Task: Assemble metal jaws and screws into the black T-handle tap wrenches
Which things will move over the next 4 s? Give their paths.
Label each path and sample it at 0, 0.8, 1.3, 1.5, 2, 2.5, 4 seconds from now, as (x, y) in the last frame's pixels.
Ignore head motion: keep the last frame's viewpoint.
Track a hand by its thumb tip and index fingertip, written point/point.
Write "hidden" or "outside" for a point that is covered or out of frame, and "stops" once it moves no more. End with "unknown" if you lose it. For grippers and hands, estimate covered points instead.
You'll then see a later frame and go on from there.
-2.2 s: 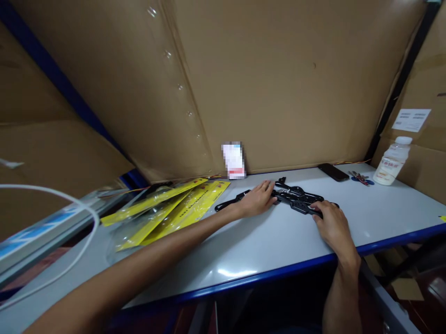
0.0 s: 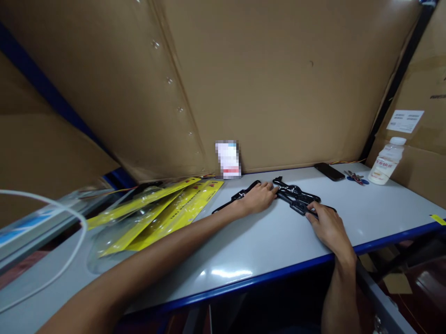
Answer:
black two-handled tool body: (299, 207) (299, 207) (300, 207) (283, 215) (278, 217) stops
slotted silver metal blade: hidden (266, 193) (255, 184) (258, 204) (263, 219) (264, 215) (258, 235)
left hand: (276, 196)/(279, 191) (268, 200)/(269, 192) (255, 183)/(251, 182) (260, 198)/(254, 200) (266, 220)/(261, 212) (266, 217)/(261, 215) (256, 246)/(257, 230)
right hand: (310, 214)/(308, 212) (311, 215)/(309, 214) (312, 215)/(309, 214) (297, 223)/(296, 223) (289, 221)/(289, 223) stops

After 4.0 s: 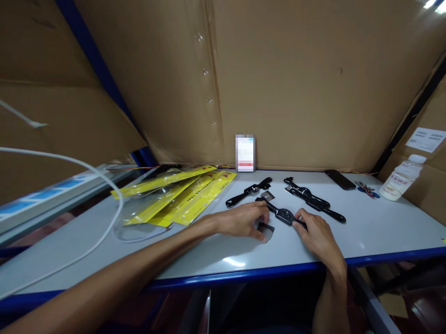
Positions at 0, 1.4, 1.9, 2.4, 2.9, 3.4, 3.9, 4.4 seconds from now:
black two-handled tool body: (285, 215) (285, 215) (295, 194) (284, 204) (284, 211) (287, 214) (283, 222) (279, 224)
slotted silver metal blade: (266, 230) (275, 201) (277, 210) (280, 209) (286, 208) (287, 211) (284, 219) (279, 221)
left hand: (263, 241)/(265, 226) (274, 204)/(268, 200) (284, 210)/(274, 208) (283, 211)/(273, 208) (286, 217)/(278, 214) (290, 219)/(275, 219) (263, 211)/(267, 212) (259, 199)/(266, 197)
right hand: (296, 223)/(294, 223) (297, 223)/(294, 223) (304, 206)/(301, 206) (295, 212)/(294, 213) (294, 210)/(285, 211) (295, 209)/(296, 222) (293, 216)/(293, 229) (289, 219)/(290, 225)

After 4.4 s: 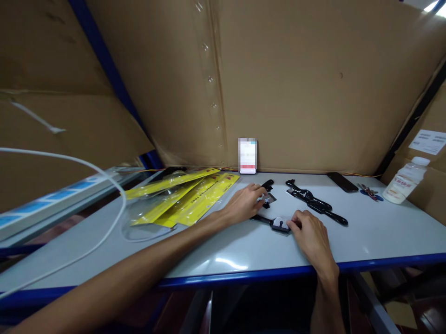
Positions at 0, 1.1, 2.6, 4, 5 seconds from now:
small black cap plate: (266, 204) (283, 208) (283, 223) stops
left hand: (261, 201)/(268, 199) (286, 211)/(278, 207) (281, 216)/(282, 222) (262, 270)/(273, 268) (306, 189)/(306, 190)
right hand: (290, 222)/(291, 227) (305, 212)/(298, 217) (308, 205)/(306, 215) (312, 205)/(309, 216) (329, 205)/(323, 217)

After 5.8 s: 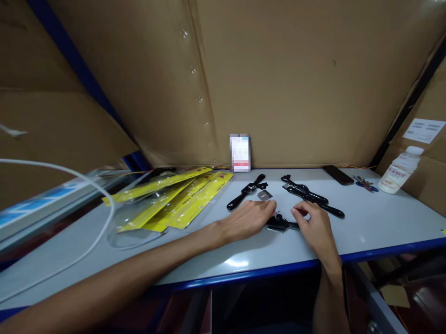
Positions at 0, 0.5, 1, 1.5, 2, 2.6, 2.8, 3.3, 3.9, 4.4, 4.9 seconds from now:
left hand: (273, 212)/(269, 215) (276, 216)/(272, 219) (271, 218)/(275, 221) (274, 211)/(275, 215) (275, 209)/(277, 212) (278, 213)/(281, 218) (280, 213)/(281, 219) (276, 212)/(281, 215) (277, 211)/(280, 216) (275, 215)/(278, 221) (274, 213)/(276, 218)
right hand: (293, 209)/(292, 216) (282, 229)/(282, 220) (283, 227)/(281, 220) (283, 225)/(279, 213) (284, 225)/(277, 205) (285, 225)/(278, 202) (284, 225)/(279, 202) (293, 226)/(287, 223) (289, 226)/(281, 224) (288, 226)/(284, 226) (285, 230)/(280, 212)

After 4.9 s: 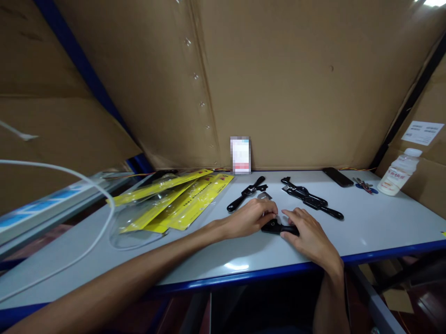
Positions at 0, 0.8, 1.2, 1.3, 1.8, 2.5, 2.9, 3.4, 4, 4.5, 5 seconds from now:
left hand: (274, 215)/(276, 219) (272, 211)/(274, 217) (271, 219)/(275, 225) (271, 220)/(275, 225) (273, 218)/(273, 221) (272, 216)/(273, 219) (272, 216)/(272, 220) (267, 216)/(270, 220) (272, 215)/(269, 221) stops
right hand: (285, 232)/(280, 214) (287, 230)/(274, 217) (287, 230)/(277, 218) (287, 230)/(277, 219) (287, 230)/(275, 216) (287, 230)/(275, 217) (286, 228)/(275, 220) (287, 228)/(280, 224) (287, 228)/(277, 227) stops

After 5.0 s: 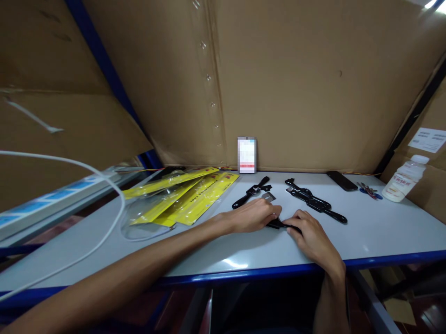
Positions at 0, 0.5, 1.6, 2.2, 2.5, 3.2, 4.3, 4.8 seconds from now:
left hand: (277, 215)/(271, 223) (276, 218)/(276, 223) (272, 215)/(278, 218) (272, 216)/(285, 217) (266, 216)/(293, 210) (266, 215)/(292, 211) (262, 211)/(274, 212) (260, 223)/(264, 224)

